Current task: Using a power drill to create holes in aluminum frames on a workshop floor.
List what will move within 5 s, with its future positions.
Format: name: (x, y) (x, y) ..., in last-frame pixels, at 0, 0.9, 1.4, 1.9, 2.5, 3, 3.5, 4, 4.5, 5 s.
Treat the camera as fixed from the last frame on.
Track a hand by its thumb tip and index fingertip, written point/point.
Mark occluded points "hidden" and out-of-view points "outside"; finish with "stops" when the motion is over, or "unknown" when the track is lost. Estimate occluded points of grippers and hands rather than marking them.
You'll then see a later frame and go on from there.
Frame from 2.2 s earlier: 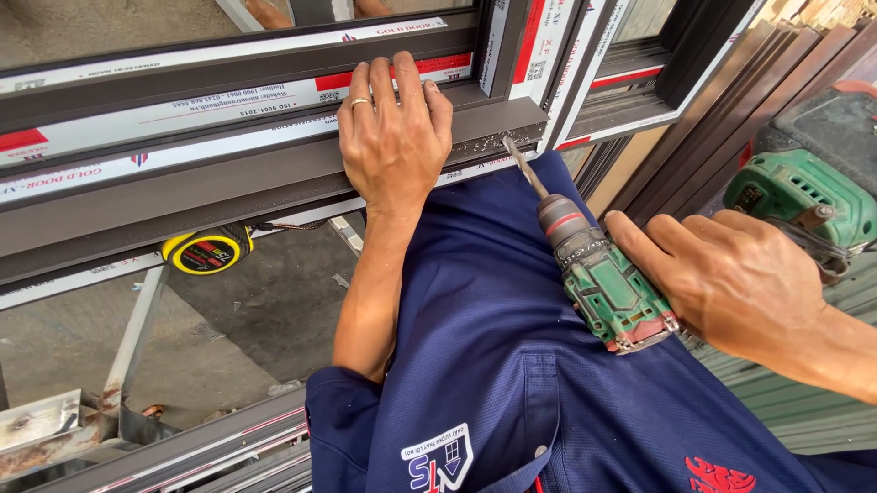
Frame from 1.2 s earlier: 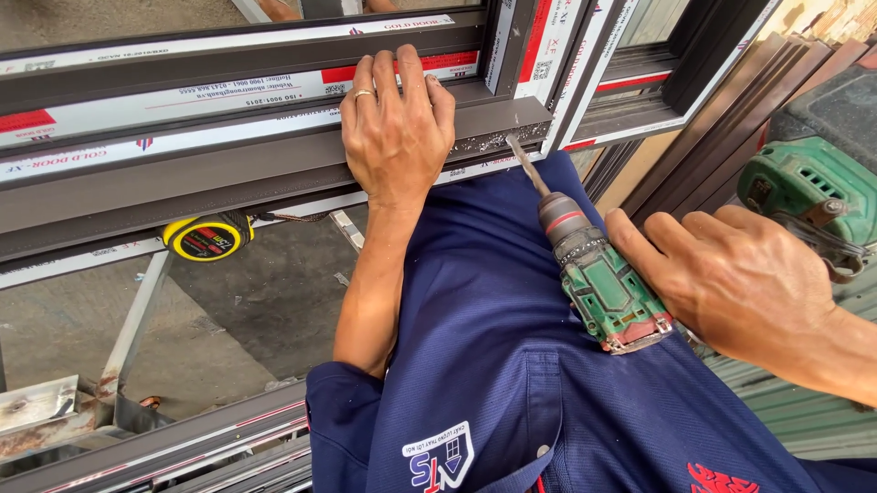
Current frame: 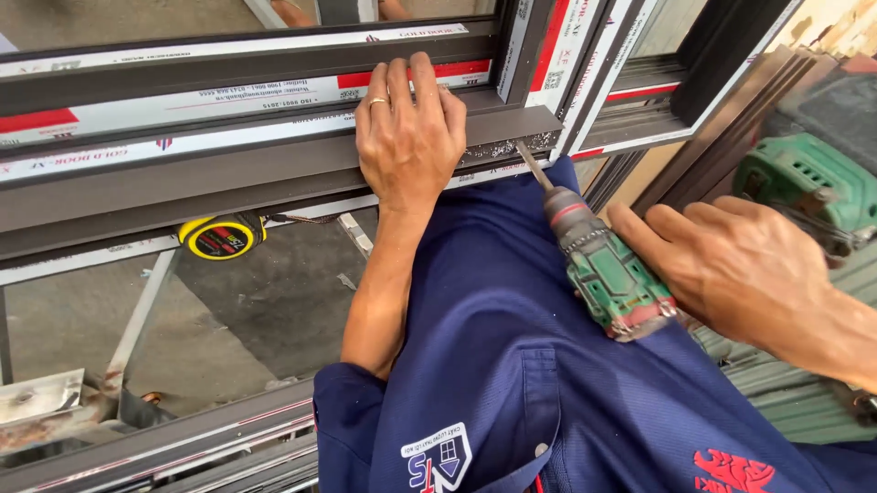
green cordless drill: (615, 281) (679, 282) (657, 289) (659, 292) (666, 288) stops
dark aluminum profile with drilled holes: (247, 183) (300, 181) (296, 179) (302, 167) (314, 168) (314, 163) (310, 159) (315, 156) stops
left hand: (433, 85)/(417, 59) (447, 90)/(447, 67) (445, 88)/(460, 59) (465, 83)/(452, 48) (458, 85)/(452, 45) (455, 85)/(454, 45) (451, 84)/(451, 43) stops
right hand: (677, 241)/(624, 211) (671, 285)/(658, 238) (671, 291)/(652, 240) (694, 278)/(662, 237) (707, 266)/(667, 230) (707, 263)/(668, 228) (713, 257)/(672, 228) (707, 256)/(671, 229) (708, 253)/(671, 226) (725, 244)/(672, 224)

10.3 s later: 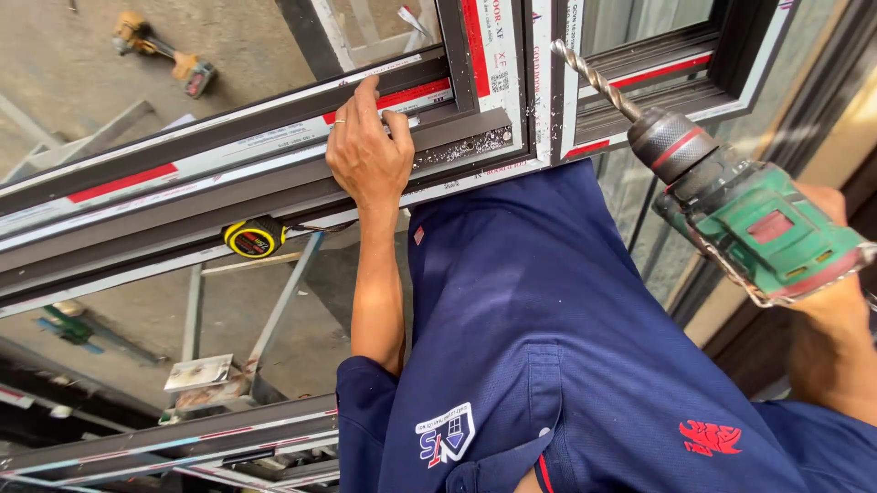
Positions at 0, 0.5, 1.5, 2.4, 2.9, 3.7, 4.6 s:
green cordless drill: hidden (626, 303) (402, 308) (181, 377) (6, 457) outside (6, 441)
dark aluminum profile with drilled holes: (233, 203) (93, 259) outside outside outside outside (9, 132)
left hand: (384, 115)/(374, 78) (358, 203)/(347, 177) (272, 356)/(268, 344) (48, 423)/(44, 411) outside outside outside

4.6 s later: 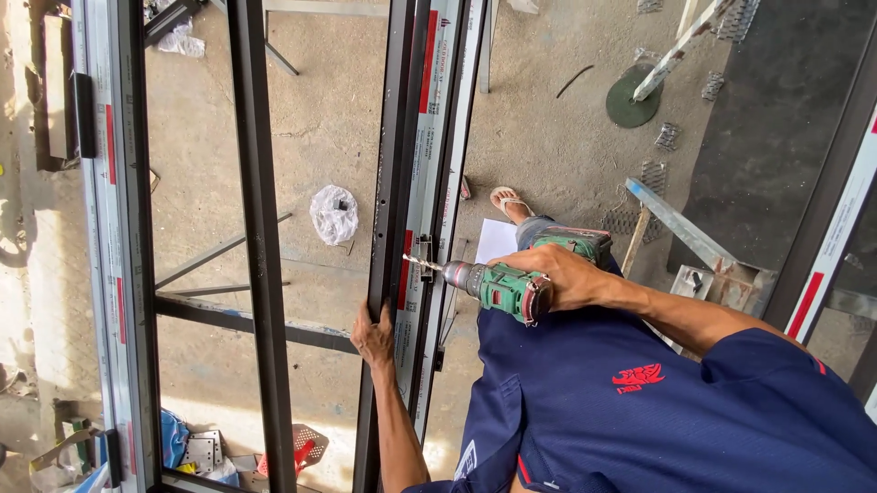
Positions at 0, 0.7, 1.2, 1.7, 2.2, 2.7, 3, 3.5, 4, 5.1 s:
green cordless drill: (511, 288) (517, 245) (542, 240) (470, 313) outside outside outside outside outside outside
dark aluminum profile with drilled holes: (391, 185) (399, 177) (445, 197) (405, 278) (405, 278) (432, 283) (439, 246) (444, 244) (439, 220) (429, 236)
left hand: (388, 303)/(370, 300) (401, 269)/(383, 263) (418, 279)/(386, 265) (394, 421)/(367, 441) (376, 490)/outside (365, 492)/outside (375, 466)/(378, 462) (378, 455)/(388, 450) (386, 433)/(393, 432) (370, 455)/(375, 441)
right hand: (531, 337)/(492, 269) (529, 284)/(498, 227) (535, 258)/(512, 231) (475, 332)/(478, 323) outside outside outside outside outside outside

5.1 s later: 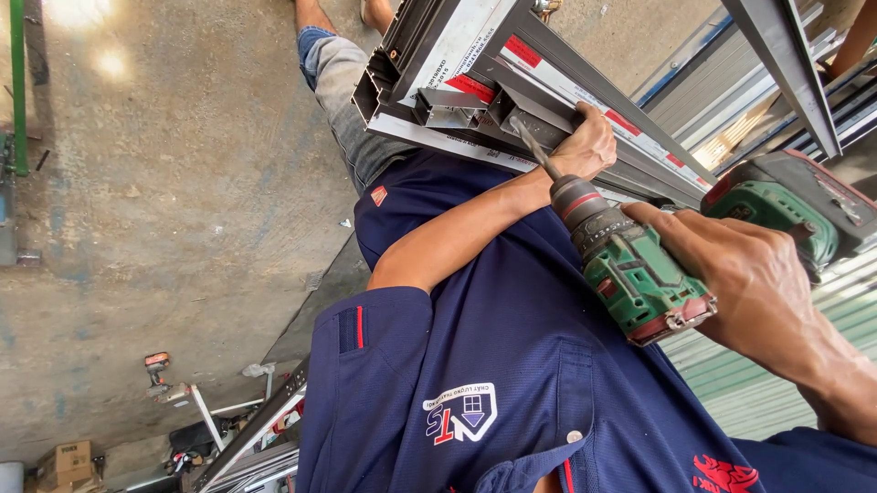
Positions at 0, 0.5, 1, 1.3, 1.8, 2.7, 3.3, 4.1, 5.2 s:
green cordless drill: (639, 277) (637, 277) (633, 279) (631, 279) (626, 281) (621, 286) (617, 285) (687, 290) (628, 285)
dark aluminum profile with drilled holes: (633, 167) (635, 171) (638, 172) (638, 169) (636, 170) (633, 172) (629, 170) (625, 168) (613, 170)
right hand: (675, 283)/(632, 205) (689, 263)/(635, 206) (684, 241)/(636, 205) (681, 232)/(631, 207) (680, 233)/(632, 205) (681, 231)/(629, 201) (676, 228)/(628, 199) (677, 299)/(668, 230) (676, 269)/(631, 225)

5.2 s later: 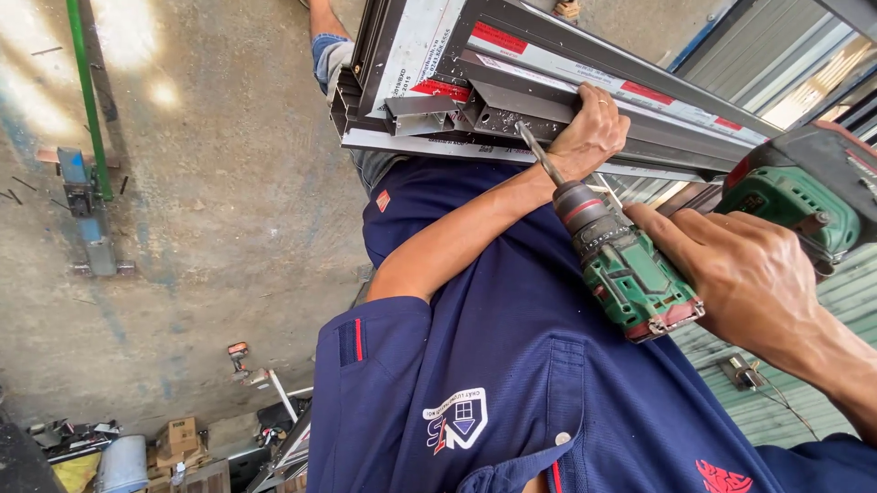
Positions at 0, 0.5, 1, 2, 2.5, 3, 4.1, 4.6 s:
green cordless drill: (636, 277) (630, 278) (638, 269) (636, 247) (623, 289) (615, 314) (524, 309) (533, 303)
dark aluminum profile with drilled holes: (658, 138) (660, 142) (672, 140) (674, 133) (660, 146) (647, 152) (696, 195) (696, 195)
long dark aluminum profile: (856, 16) (856, 16) (856, 16) (856, 16) (856, 16) (856, 16) outside (867, 85)
left hand: (613, 117)/(600, 111) (613, 118)/(605, 108) (621, 118)/(606, 104) (625, 122)/(608, 111) (598, 126)/(589, 117) (581, 115)/(579, 121) outside (728, 120)/(761, 113)
right hand: (692, 257)/(635, 210) (689, 251)/(636, 210) (693, 236)/(642, 203) (685, 209)/(630, 167) unknown

